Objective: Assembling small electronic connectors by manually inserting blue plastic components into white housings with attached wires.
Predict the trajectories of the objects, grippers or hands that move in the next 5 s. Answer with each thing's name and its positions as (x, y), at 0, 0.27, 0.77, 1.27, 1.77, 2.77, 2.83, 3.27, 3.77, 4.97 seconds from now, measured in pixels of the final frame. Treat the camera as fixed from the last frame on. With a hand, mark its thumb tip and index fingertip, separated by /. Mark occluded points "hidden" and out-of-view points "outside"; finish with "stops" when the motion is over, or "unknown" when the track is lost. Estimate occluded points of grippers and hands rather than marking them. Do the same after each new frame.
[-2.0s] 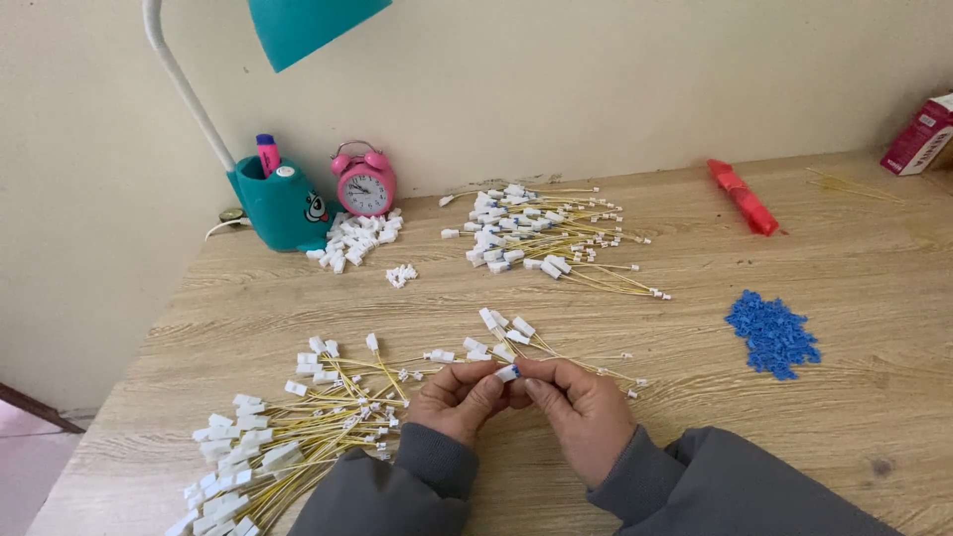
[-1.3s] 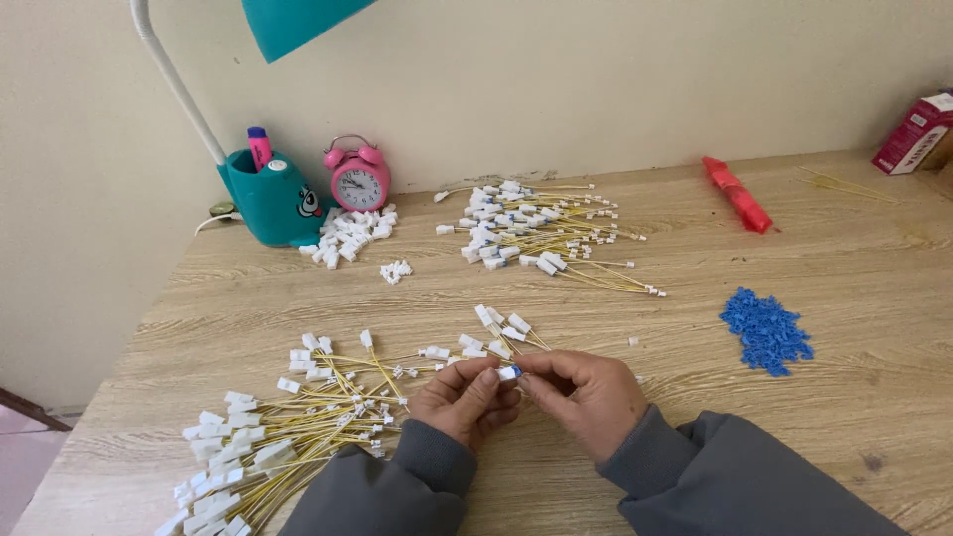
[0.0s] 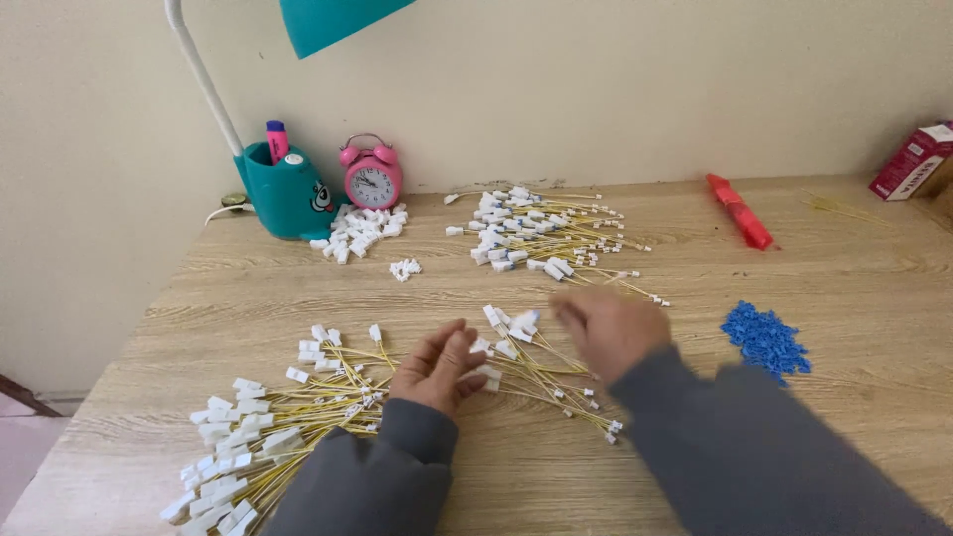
yellow wire with white connector: (490, 384) (490, 384) (486, 388) (490, 365) (489, 360) (496, 363) (497, 364) (518, 374) (534, 384) hidden
small blue plastic insert: hidden hidden hidden hidden hidden hidden hidden (586, 375) (547, 372) hidden
left hand: (464, 346)/(466, 330) (452, 348)/(450, 332) (459, 350)/(457, 336) (481, 369)/(494, 359) (475, 363)/(490, 349) (484, 373)/(496, 356) (488, 375)/(498, 358) (511, 388)/(517, 364) (529, 403)/(531, 376) (492, 365)/(478, 328)
right hand: (558, 311)/(557, 309) (547, 321)/(552, 313) (519, 392)/(532, 388) (692, 307)/(683, 299) (770, 369)/(753, 359) (727, 381)/(738, 381) (732, 383)/(737, 386) (587, 386)/(593, 386) (555, 383)/(554, 380) (570, 328)/(576, 341)

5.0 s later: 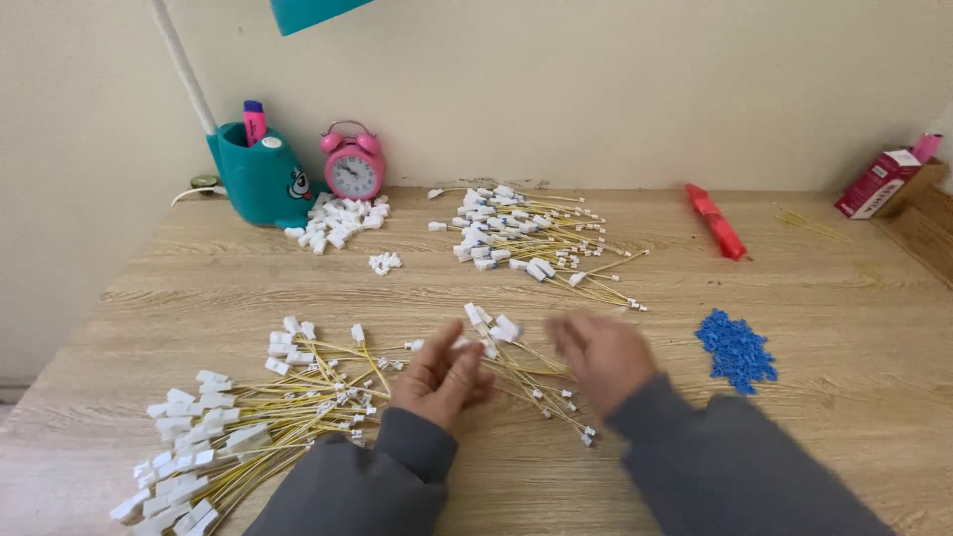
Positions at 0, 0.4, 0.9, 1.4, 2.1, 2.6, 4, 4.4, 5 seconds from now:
yellow wire with white connector: hidden (470, 375) (474, 372) (495, 373) (485, 373) (483, 370) (488, 356) stops
small blue plastic insert: hidden hidden hidden hidden hidden (678, 398) (502, 356) stops
left hand: (472, 364)/(460, 326) (446, 361)/(440, 329) (454, 362)/(442, 330) (488, 382)/(492, 360) (477, 376)/(474, 373) (476, 375)/(473, 369) (474, 371)/(470, 354) (488, 385)/(487, 362) (480, 378)/(480, 360)
right hand: (553, 330)/(558, 343) (514, 339)/(516, 338) (506, 355)/(519, 360) (552, 398)/(566, 398) (739, 388)/(715, 373) (704, 384)/(701, 378) (517, 359)/(522, 346) (516, 364)/(509, 350) (514, 371)/(504, 353)

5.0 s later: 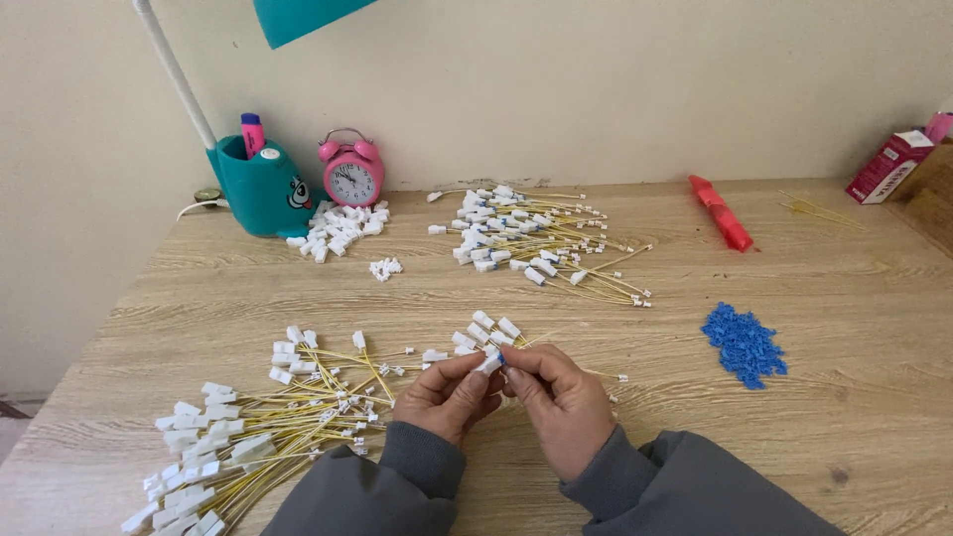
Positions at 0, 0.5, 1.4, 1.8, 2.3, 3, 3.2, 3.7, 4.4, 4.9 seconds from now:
yellow wire with white connector: (490, 363) (490, 364) (547, 277) stops
yellow wire with white connector: hidden hidden (478, 384) (489, 381) (479, 370) (479, 373) (482, 371) (491, 368) stops
left hand: (480, 381)/(480, 363) (485, 384)/(483, 362) (445, 365)/(441, 336) (476, 381)/(482, 374) (465, 375)/(471, 361) (469, 375)/(474, 363) (465, 372)/(476, 360) (482, 383)/(489, 359) (482, 384)/(488, 363) (479, 384)/(488, 367)
right hand: (512, 374)/(502, 355) (514, 377)/(503, 350) (506, 391)/(520, 390) (519, 387)/(530, 378) (766, 381)/(740, 372) (719, 372)/(721, 369) (721, 375)/(721, 373) (513, 371)/(514, 372) (511, 377)/(504, 362) (509, 384)/(504, 372)

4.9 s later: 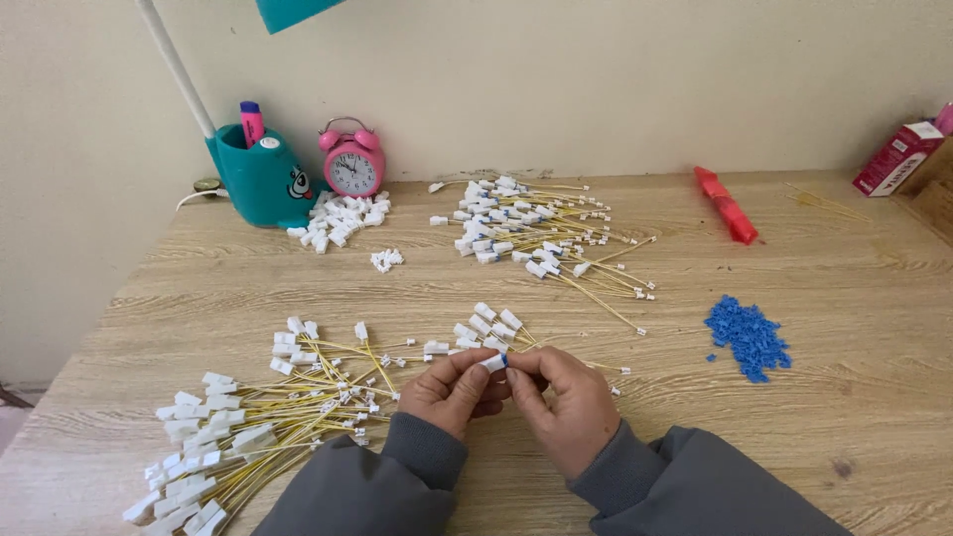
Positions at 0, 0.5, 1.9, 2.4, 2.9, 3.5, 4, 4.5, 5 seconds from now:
yellow wire with white connector: hidden hidden (489, 364) (487, 360) (493, 361) (499, 364) stops
small blue plastic insert: (712, 357) (712, 357) (712, 357) hidden hidden (519, 356) (520, 360) (525, 357) (516, 361)
left hand: (481, 374)/(491, 356) (474, 363)/(488, 346) (474, 370)/(481, 359) (473, 366)/(485, 352) (482, 366)/(487, 356) (494, 376)/(501, 356) (495, 384)/(508, 360) (501, 385)/(510, 362) (489, 378)/(503, 359)
right hand: (512, 374)/(508, 362) (521, 361)/(511, 337) (609, 365)/(603, 349) (716, 350)/(721, 355) (705, 353)/(703, 353) (520, 365)/(521, 348) (524, 372)/(523, 356) (530, 366)/(530, 355) (527, 375)/(517, 355)

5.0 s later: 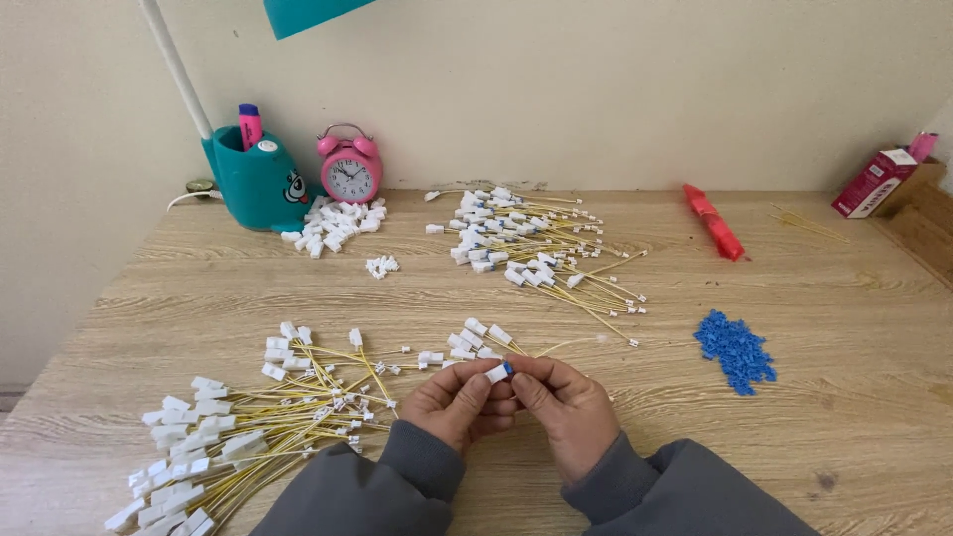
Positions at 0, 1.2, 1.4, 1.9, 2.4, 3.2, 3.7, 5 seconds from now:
yellow wire with white connector: hidden hidden hidden (457, 364) (473, 360) (482, 371) (484, 371) (507, 381)
left hand: (482, 385)/(496, 366) (485, 385)/(495, 365) (474, 370)/(480, 347) (438, 361)/(432, 332) (460, 362)/(464, 344) (468, 374)/(472, 369) (471, 378)/(474, 366) (497, 396)/(499, 374)
right hand: (519, 382)/(509, 362) (515, 382)/(504, 363) (519, 346)/(512, 332) (512, 357)/(529, 360) (531, 373)/(543, 372) (710, 361)/(702, 360) (693, 360)/(693, 364) (548, 379)/(535, 356)

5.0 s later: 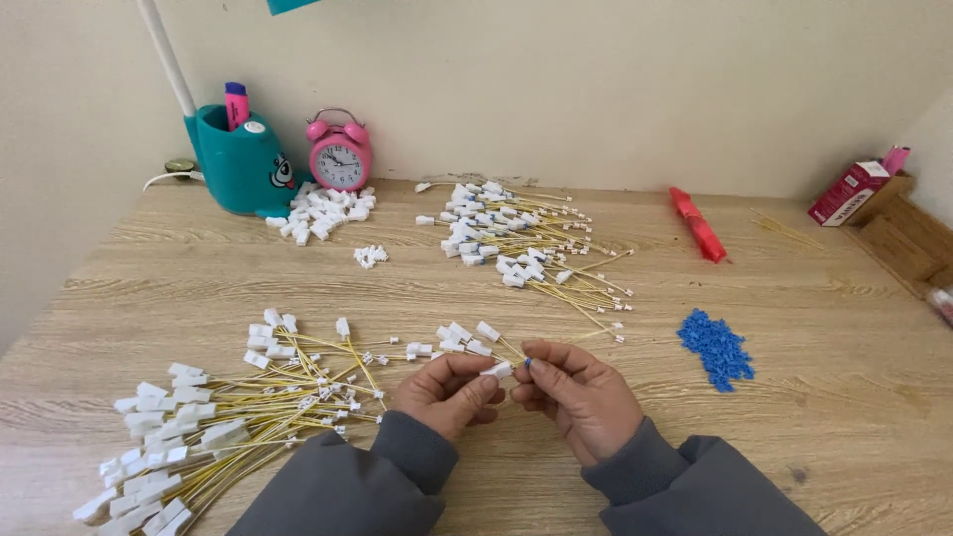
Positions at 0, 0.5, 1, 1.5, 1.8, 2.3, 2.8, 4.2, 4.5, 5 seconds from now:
yellow wire with white connector: (497, 372) (501, 376) (502, 378) (501, 377) (501, 377) (503, 377) (505, 377) (500, 375) (485, 363) (501, 285)
small blue plastic insert: (527, 362) (525, 366) (516, 369) (516, 370) (514, 368) hidden hidden (510, 370) (495, 361) hidden
left hand: (488, 386)/(489, 365) (493, 392)/(494, 369) (495, 393)/(494, 374) (496, 393)/(493, 376) (496, 391)/(493, 377) (500, 393)/(498, 377) (503, 396)/(499, 377) (492, 391)/(492, 370) (472, 372)/(476, 352) (442, 356)/(439, 330)
right hand: (540, 370)/(527, 348) (536, 373)/(526, 356) (527, 379)/(519, 364) (520, 384)/(517, 366) (522, 380)/(515, 366) (524, 375)/(521, 369) (525, 376)/(518, 364) (524, 387)/(507, 368) (522, 364)/(517, 351) (498, 348)/(521, 343)

